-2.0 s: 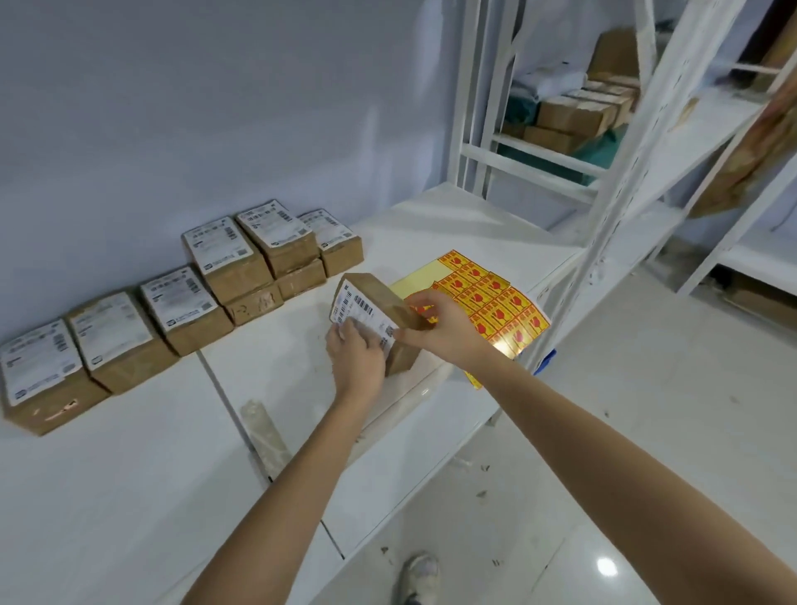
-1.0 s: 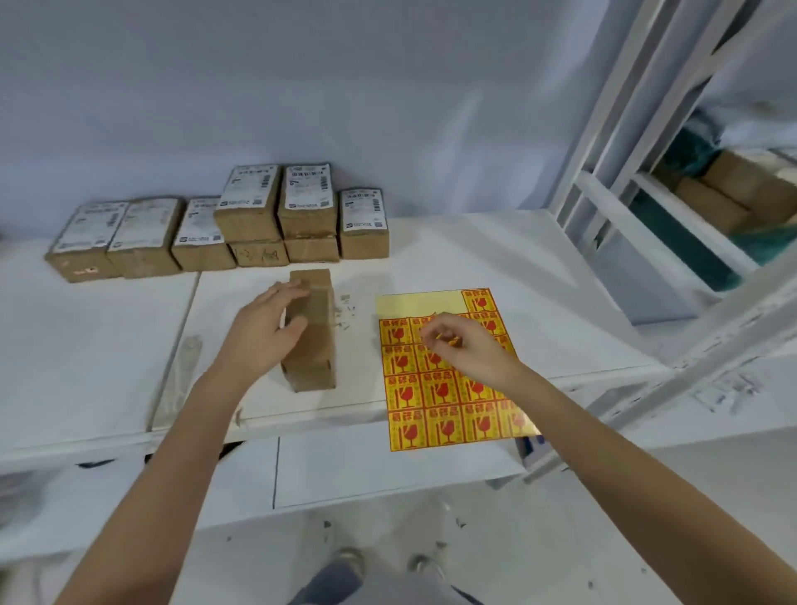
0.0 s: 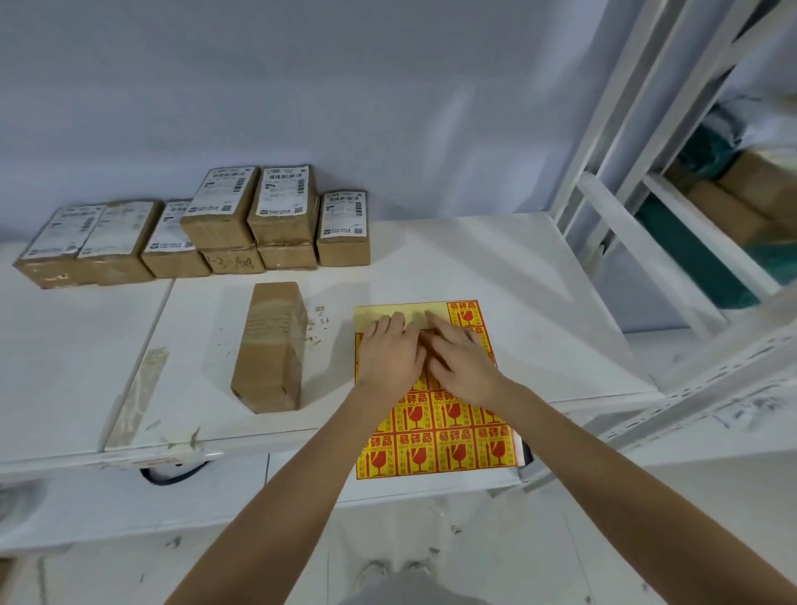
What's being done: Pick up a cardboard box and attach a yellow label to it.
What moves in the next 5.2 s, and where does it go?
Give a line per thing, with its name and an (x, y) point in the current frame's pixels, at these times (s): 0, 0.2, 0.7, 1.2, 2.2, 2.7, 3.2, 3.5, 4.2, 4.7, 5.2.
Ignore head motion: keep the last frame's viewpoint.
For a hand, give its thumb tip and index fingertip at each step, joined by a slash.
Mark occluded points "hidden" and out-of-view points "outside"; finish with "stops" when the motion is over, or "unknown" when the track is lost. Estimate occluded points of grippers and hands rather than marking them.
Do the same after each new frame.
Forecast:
yellow and red fragile sticker: (464, 313) (464, 313) (464, 313) (464, 313) (467, 312) (480, 306) (477, 307) (471, 314) (470, 315) (471, 313) (471, 306)
left hand: (420, 338)/(411, 330) (422, 325)/(414, 313) (435, 324)/(438, 298) (434, 323)/(438, 299) (435, 323)/(438, 300) (434, 324)/(437, 299) (434, 329)/(434, 303) (455, 347)/(467, 336) stops
right hand: (426, 351)/(417, 330) (465, 313)/(455, 296) (459, 312)/(443, 298) (456, 314)/(444, 302) (457, 311)/(453, 305) (476, 292)/(476, 290) (475, 307)/(472, 297) (468, 309)/(462, 300) (464, 309)/(454, 298) (454, 310)/(451, 301) (455, 297)/(456, 291)

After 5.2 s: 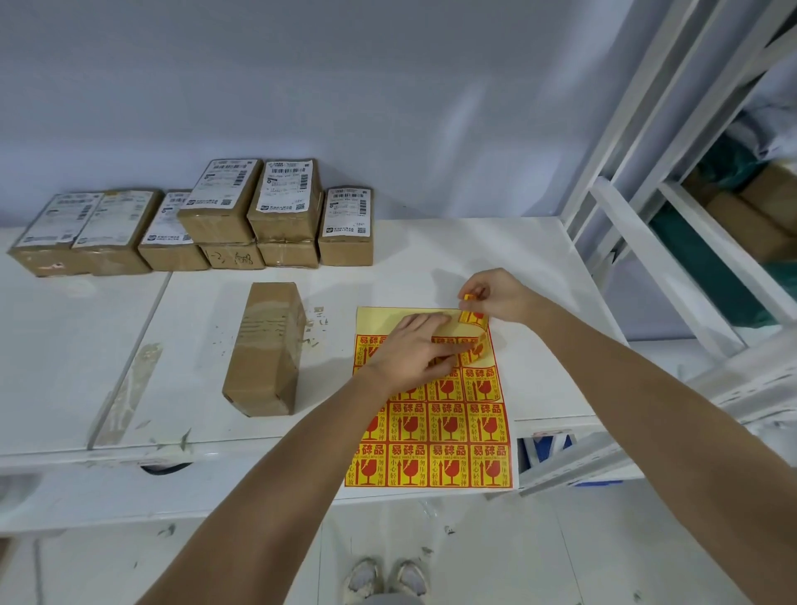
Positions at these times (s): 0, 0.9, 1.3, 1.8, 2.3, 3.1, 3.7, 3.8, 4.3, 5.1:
yellow and red fragile sticker: (473, 313) hidden hidden hidden (389, 305) (305, 313) (249, 293) (247, 284) (250, 248) (268, 324)
left hand: (454, 358)/(468, 342) (453, 353)/(464, 338) (452, 353)/(465, 335) (419, 318)/(419, 282) (377, 307)/(373, 278) (286, 306)/(287, 309) (227, 284)/(233, 288) (227, 275)/(237, 276) (237, 240)/(223, 233) (249, 319)/(257, 308)
right hand: (457, 303)/(459, 297) (485, 317)/(501, 284) (496, 323)/(517, 290) (496, 324)/(521, 297) (398, 304)/(376, 284) (320, 306)/(322, 299) (269, 285)/(263, 285) (264, 281)/(259, 277) (268, 244)/(276, 236) (283, 320)/(283, 310)

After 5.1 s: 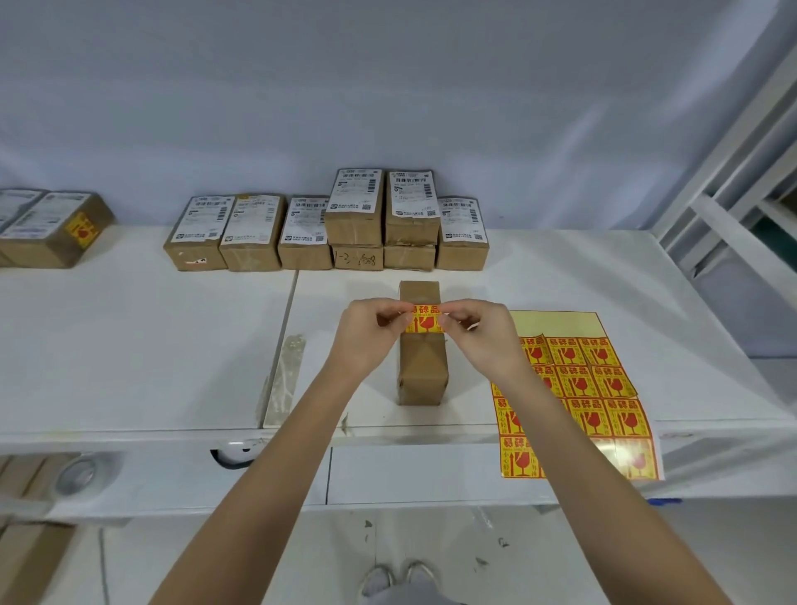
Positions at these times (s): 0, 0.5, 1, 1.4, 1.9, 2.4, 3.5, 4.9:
left hand: (409, 313)/(411, 303) (408, 312)/(410, 299) (409, 314)/(415, 299) (409, 313)/(411, 299) (413, 308)/(412, 300) (424, 326)/(415, 293) (432, 339)/(422, 298) (412, 325)/(413, 328)
right hand: (441, 315)/(436, 306) (437, 313)/(434, 302) (438, 312)/(434, 303) (438, 312)/(434, 303) (431, 320)/(429, 308) (422, 330)/(425, 297) (429, 343)/(433, 298) (438, 333)/(438, 306)

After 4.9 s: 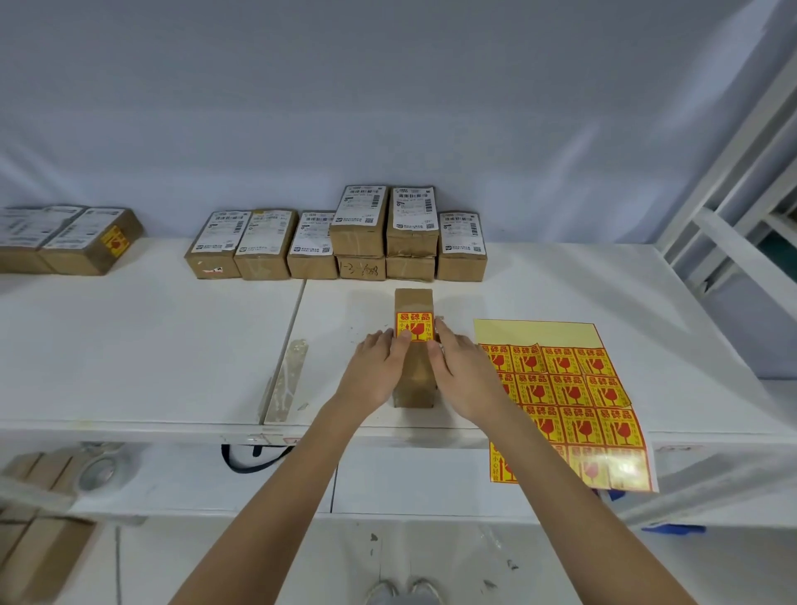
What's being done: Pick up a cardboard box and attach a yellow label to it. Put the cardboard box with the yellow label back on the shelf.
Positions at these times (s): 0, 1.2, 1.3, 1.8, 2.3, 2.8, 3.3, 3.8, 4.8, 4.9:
cardboard box with white shipping label: (415, 348) (266, 257) (256, 244) (256, 212) (229, 206) (133, 249) (8, 250) outside outside outside
cardboard box with white shipping label: (359, 221) (357, 216) (358, 215) (358, 214) (354, 212) (240, 173) (164, 209) (104, 210) (90, 217) (97, 224)
yellow and red fragile sticker: (415, 327) (291, 244) (280, 231) hidden hidden hidden hidden hidden hidden hidden
left hand: (405, 330)/(408, 334) (295, 243)/(238, 243) (284, 234)/(226, 226) (279, 217)/(234, 197) (254, 211)/(206, 192) (164, 246)/(103, 235) (46, 251)/outside outside outside outside
right hand: (429, 338)/(431, 313) (339, 218)/(356, 206) (337, 211)/(359, 198) (327, 216)/(363, 201) (316, 227)/(359, 204) (209, 196)/(255, 143) (122, 228)/(173, 187) (61, 224)/(118, 182) (56, 231)/(109, 193) (66, 235)/(120, 202)

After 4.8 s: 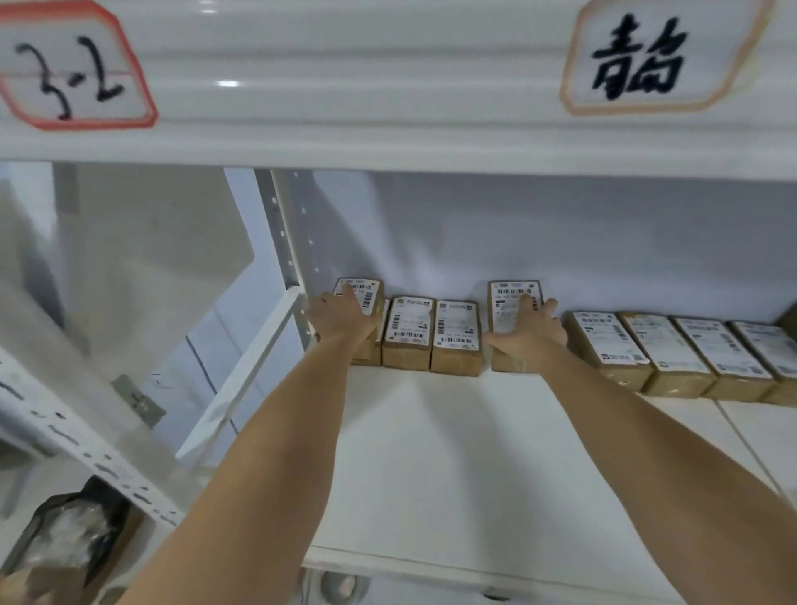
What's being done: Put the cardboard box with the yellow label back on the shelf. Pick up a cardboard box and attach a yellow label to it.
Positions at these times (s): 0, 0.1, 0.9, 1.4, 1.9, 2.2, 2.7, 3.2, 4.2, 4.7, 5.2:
cardboard box with white shipping label: (516, 322) (521, 330) (557, 355) (562, 383) (705, 484) outside outside outside outside outside outside
left hand: (382, 314)/(341, 292) (380, 315)/(344, 293) (390, 299)/(349, 285) (499, 291)/(483, 277) (680, 382)/(664, 357) (767, 449)/(740, 421) outside outside outside outside outside
right hand: (482, 334)/(526, 297) (490, 339)/(538, 307) (529, 355)/(579, 332) (537, 381)/(587, 358) (664, 476)/(733, 464) outside outside outside outside outside outside

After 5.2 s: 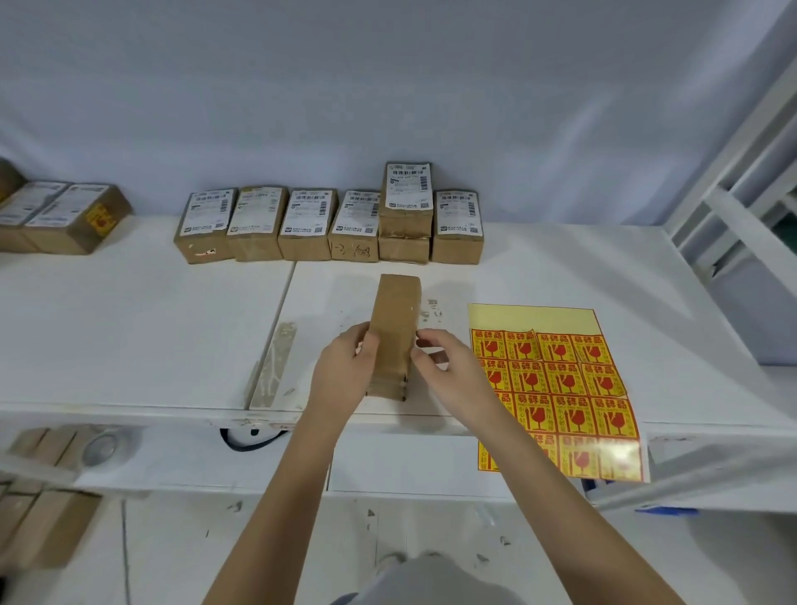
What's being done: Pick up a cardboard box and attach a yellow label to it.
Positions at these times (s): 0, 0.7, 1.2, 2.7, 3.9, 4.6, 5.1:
yellow and red fragile sticker: (521, 346) (521, 346) (521, 345) (568, 323) (441, 326) (399, 268) (398, 295)
left hand: (368, 329)/(381, 320) (513, 372)/(505, 331) (526, 371)/(501, 327) (525, 357)/(500, 329) (434, 318)/(430, 328) (381, 260)/(374, 237) (382, 285)/(371, 280)
right hand: (414, 344)/(409, 330) (542, 346)/(553, 337) (538, 337)/(539, 339) (575, 335)/(574, 332) (453, 314)/(464, 312) (414, 266)/(412, 262) (410, 292)/(431, 287)

